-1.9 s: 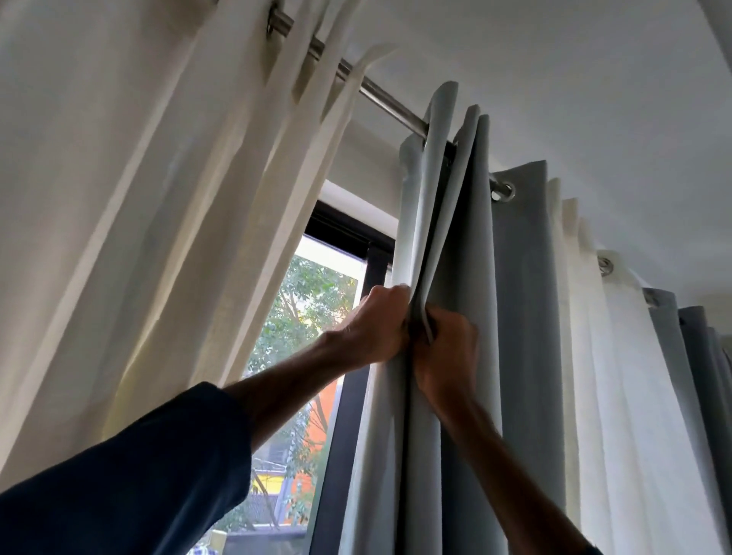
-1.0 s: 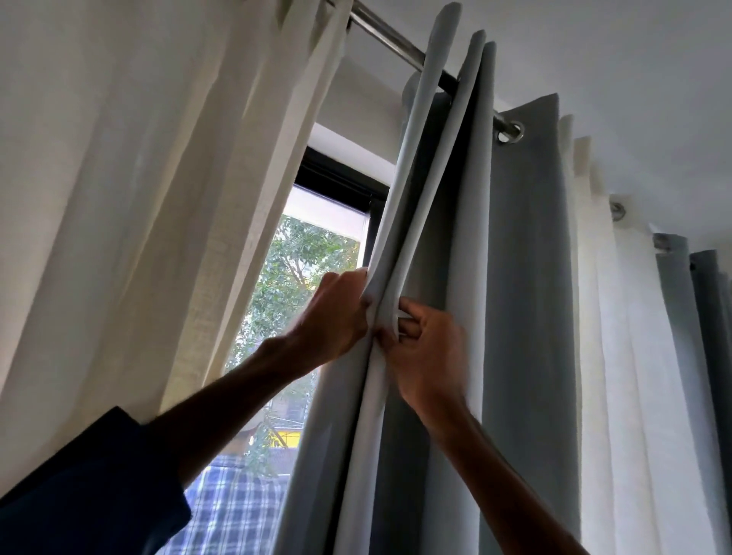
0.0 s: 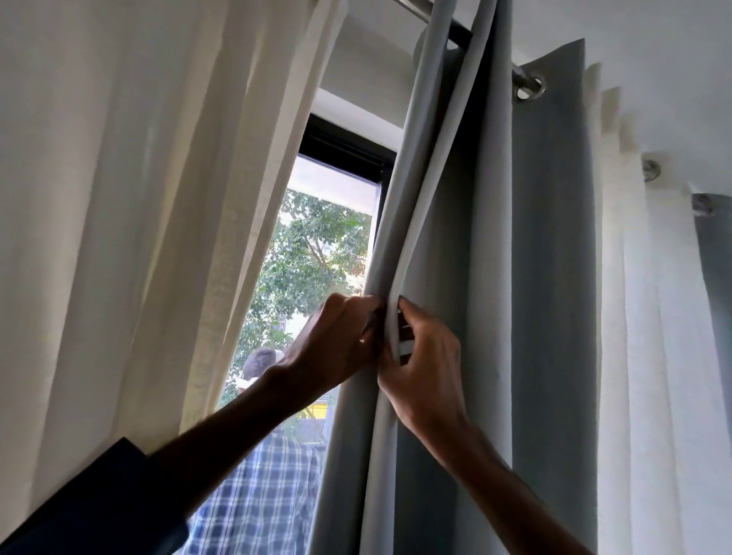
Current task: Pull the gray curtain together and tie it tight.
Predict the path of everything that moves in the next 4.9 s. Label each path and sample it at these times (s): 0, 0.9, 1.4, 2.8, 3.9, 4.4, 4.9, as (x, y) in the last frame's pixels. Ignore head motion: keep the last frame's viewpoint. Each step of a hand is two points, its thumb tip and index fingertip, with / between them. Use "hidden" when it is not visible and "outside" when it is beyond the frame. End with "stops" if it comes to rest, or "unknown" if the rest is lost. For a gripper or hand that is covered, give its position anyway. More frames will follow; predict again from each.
gray curtain: (469, 286) (470, 305) (468, 297) (475, 346) (489, 374) (489, 333) (490, 302)
left hand: (378, 324)/(377, 329) (382, 315)/(371, 330) (382, 295)/(383, 279) (372, 411)/(362, 428) (412, 407)/(391, 430) (420, 310)/(424, 314) (435, 227)/(442, 213)
right hand: (370, 342)/(387, 304) (389, 387)/(398, 398) (456, 299)/(476, 287) (414, 458)/(409, 405) (411, 486)/(396, 471) (547, 316)/(557, 291) (545, 229)/(591, 218)

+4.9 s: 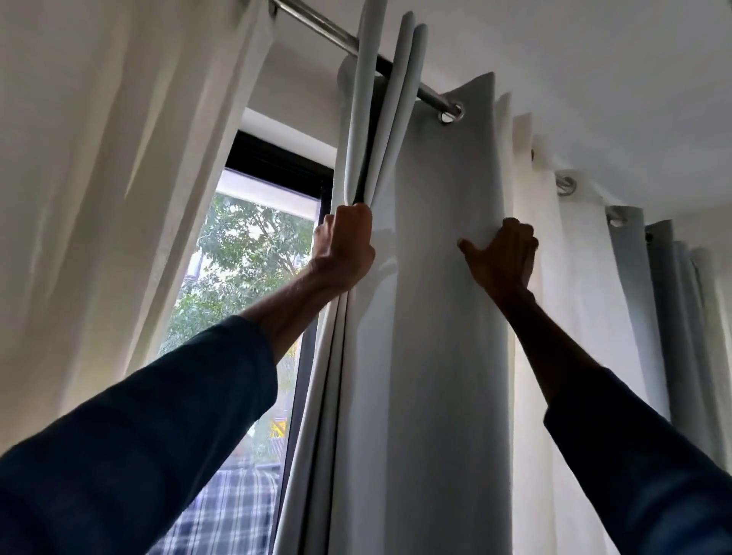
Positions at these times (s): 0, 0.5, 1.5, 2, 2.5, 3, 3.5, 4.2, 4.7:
gray curtain: (412, 309) (402, 305) (362, 299) (386, 347) (348, 520) outside outside outside outside
left hand: (354, 241)/(361, 228) (351, 234)/(353, 230) (364, 244)/(353, 231) (374, 388)/(359, 373) outside/(328, 548) outside outside outside outside
right hand: (460, 240)/(501, 230) (466, 236)/(491, 238) (388, 201)/(397, 216) (384, 385)/(385, 372) outside outside outside outside outside

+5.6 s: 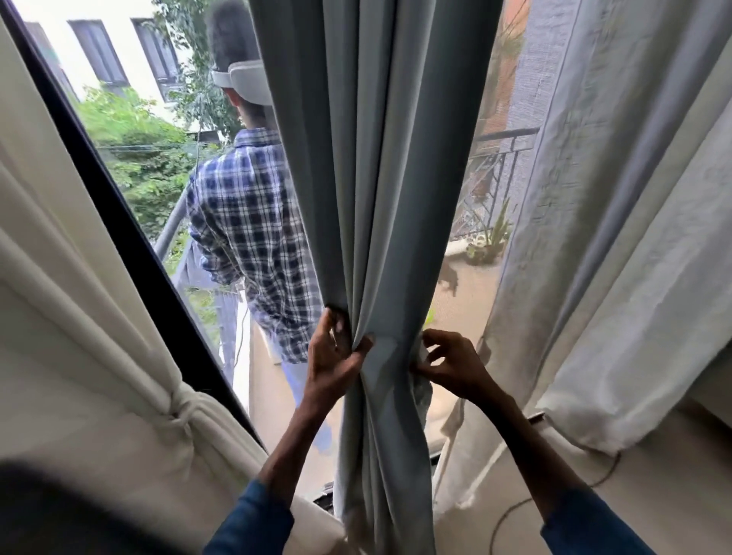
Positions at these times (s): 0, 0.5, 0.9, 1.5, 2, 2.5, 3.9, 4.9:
gray curtain: (377, 252) (378, 254) (391, 246) (387, 233) (388, 242) (400, 249) (390, 259) (390, 260)
gray fabric tieback: (421, 378) (449, 386) (468, 393) hidden hidden hidden (348, 409) (417, 397)
left hand: (370, 336)/(353, 320) (371, 344)/(361, 337) (382, 353)/(376, 345) (381, 389)/(393, 365) (377, 357)/(365, 348) (391, 357)/(377, 354) (348, 365)/(353, 368) (395, 363)/(391, 339)
right hand: (415, 369)/(415, 350) (420, 367)/(438, 369) (447, 384)/(458, 368) (416, 347)/(408, 330) (392, 354)/(389, 349) (403, 348)/(396, 330) (375, 357)/(388, 358) (410, 373)/(411, 375)

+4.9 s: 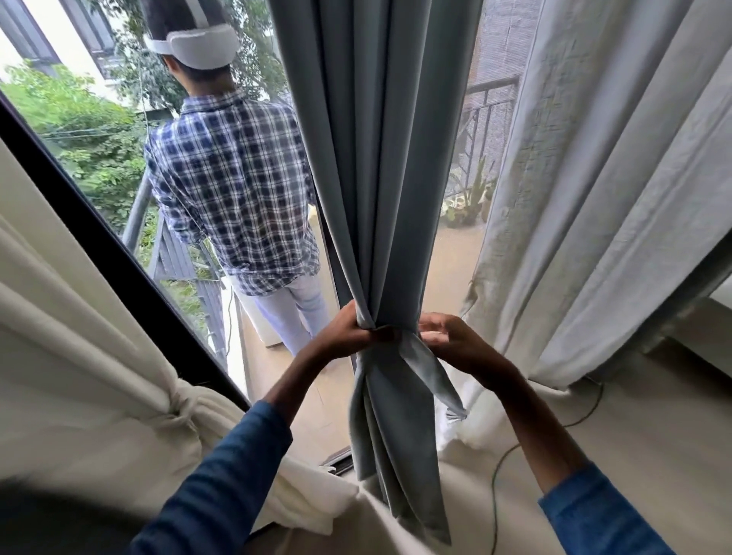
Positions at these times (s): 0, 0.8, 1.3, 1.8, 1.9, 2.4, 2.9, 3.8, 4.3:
gray curtain: (383, 229) (379, 223) (366, 221) (366, 223) (365, 224) (366, 218) (376, 222) (385, 219) (384, 216)
gray fabric tieback: (423, 364) (393, 347) (390, 327) (410, 340) (413, 336) (404, 340) (395, 349) stops
left hand: (399, 333)/(392, 310) (383, 313)/(370, 320) (390, 295)/(376, 313) (391, 298)/(392, 294) (389, 298)/(393, 292) (391, 300)/(393, 298) (401, 320)/(400, 318) (401, 319)/(399, 321) (399, 326)/(399, 321)
right hand: (415, 342)/(415, 343) (392, 333)/(408, 348) (378, 333)/(390, 332) (430, 360)/(426, 333) (437, 353)/(436, 321) (429, 341)/(426, 325) (414, 339)/(412, 322) (411, 335)/(415, 326) (408, 340)/(409, 322)

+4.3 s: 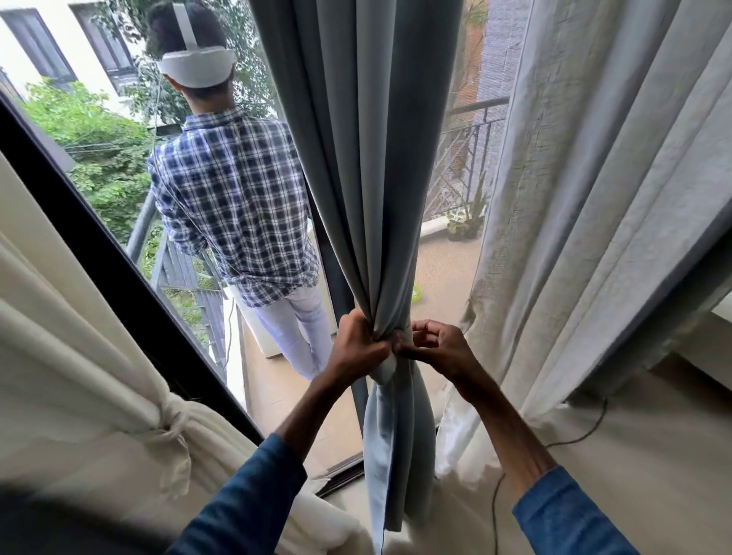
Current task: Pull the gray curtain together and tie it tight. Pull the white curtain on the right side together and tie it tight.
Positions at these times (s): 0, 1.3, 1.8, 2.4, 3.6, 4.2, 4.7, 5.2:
gray curtain: (372, 229) (331, 243) hidden hidden hidden hidden hidden hidden
gray fabric tieback: (387, 360) (386, 351) (427, 349) hidden hidden hidden hidden hidden
white sheer curtain: (583, 212) (583, 212) (583, 212) (583, 212) outside outside outside (636, 77)
left hand: (391, 336)/(390, 331) (370, 322)/(361, 364) (535, 189)/(519, 176) outside unknown
right hand: (399, 350)/(400, 333) (419, 344)/(414, 331) (550, 209)/(541, 195) outside unknown

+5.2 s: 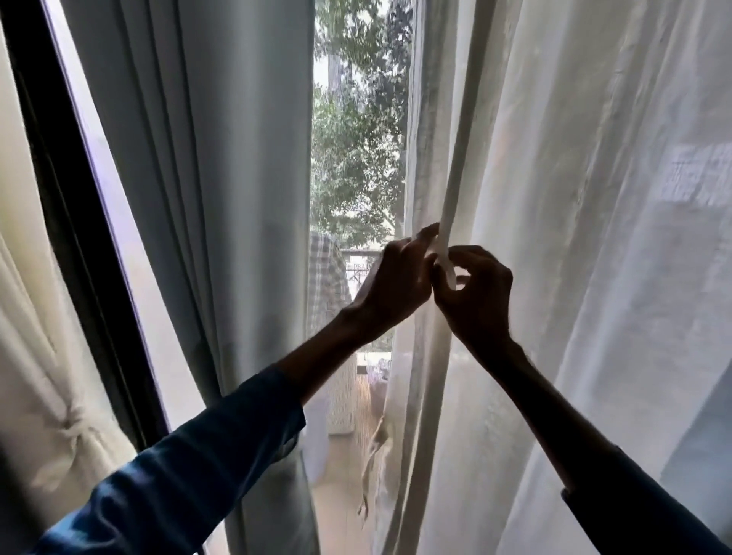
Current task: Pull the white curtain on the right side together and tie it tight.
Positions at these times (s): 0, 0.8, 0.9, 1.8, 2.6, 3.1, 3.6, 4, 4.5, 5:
white sheer curtain: (543, 269) (582, 172) (617, 90) outside outside outside outside outside outside outside
left hand: (437, 250)/(442, 225) (456, 128)/(460, 103) (467, 23)/outside outside outside outside outside outside outside outside
right hand: (438, 263)/(434, 258) (473, 151)/(481, 142) (501, 26)/(514, 12) outside outside outside outside outside outside outside

